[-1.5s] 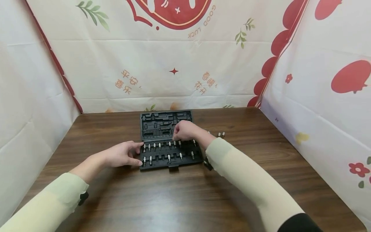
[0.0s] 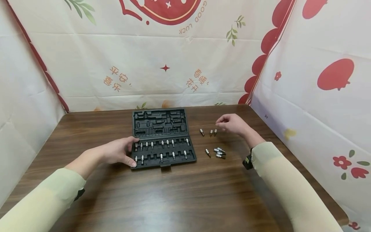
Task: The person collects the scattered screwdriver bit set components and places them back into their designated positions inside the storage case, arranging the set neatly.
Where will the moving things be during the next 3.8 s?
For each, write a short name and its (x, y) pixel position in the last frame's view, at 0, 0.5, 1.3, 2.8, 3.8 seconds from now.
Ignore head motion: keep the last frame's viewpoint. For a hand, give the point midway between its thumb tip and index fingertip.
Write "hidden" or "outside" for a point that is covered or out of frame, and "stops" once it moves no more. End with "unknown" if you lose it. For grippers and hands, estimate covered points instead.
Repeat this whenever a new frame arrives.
small silver socket bit: (216, 132) (215, 132) (218, 133) (202, 129) (184, 139)
right hand: (222, 125) (223, 130) (223, 133) (207, 126) (189, 137)

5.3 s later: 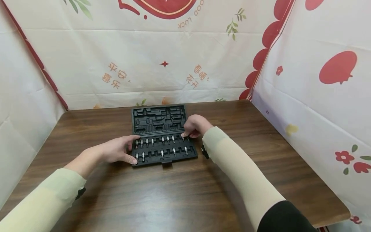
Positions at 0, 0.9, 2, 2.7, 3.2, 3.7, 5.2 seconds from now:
small silver socket bit: (212, 129) (212, 129) (212, 129) (212, 129) (211, 129) (213, 129) (188, 125)
right hand: (190, 135) (191, 136) (212, 127) (223, 124) (219, 129) (220, 130) (194, 126)

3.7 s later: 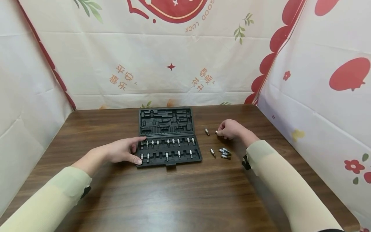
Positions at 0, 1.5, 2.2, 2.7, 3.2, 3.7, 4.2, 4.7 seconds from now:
small silver socket bit: (217, 133) (192, 127) (171, 134) (166, 136) (162, 138) (163, 139) (162, 142) (162, 143)
right hand: (225, 134) (199, 129) (179, 137) (174, 141) (168, 139) (168, 139) (168, 140) (170, 136)

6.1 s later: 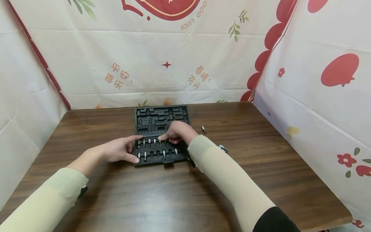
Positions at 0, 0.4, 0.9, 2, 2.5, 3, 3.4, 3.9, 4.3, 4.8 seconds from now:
silver socket bit with dark tip: (204, 130) (204, 130) (204, 130) (203, 127) (188, 129) (181, 138) stops
right hand: (169, 139) (179, 132) (208, 122) (208, 127) (194, 130) (186, 136) stops

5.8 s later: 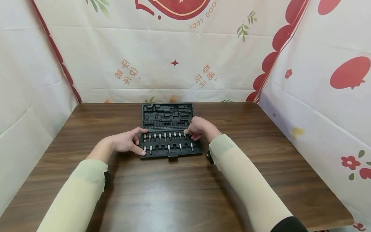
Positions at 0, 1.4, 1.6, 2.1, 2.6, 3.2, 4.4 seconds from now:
right hand: (193, 132) (192, 134) (193, 134) (196, 129) (221, 128) (233, 140) (229, 144)

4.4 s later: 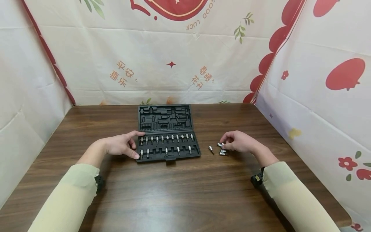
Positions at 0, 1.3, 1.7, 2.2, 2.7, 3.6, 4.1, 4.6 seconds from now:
chrome socket bit with dark tip: (224, 145) (227, 138) (221, 135) (211, 133) (196, 132) (173, 137) (165, 142) (157, 147)
right hand: (227, 146) (233, 138) (227, 134) (217, 132) (201, 131) (180, 137) (171, 142) (162, 147)

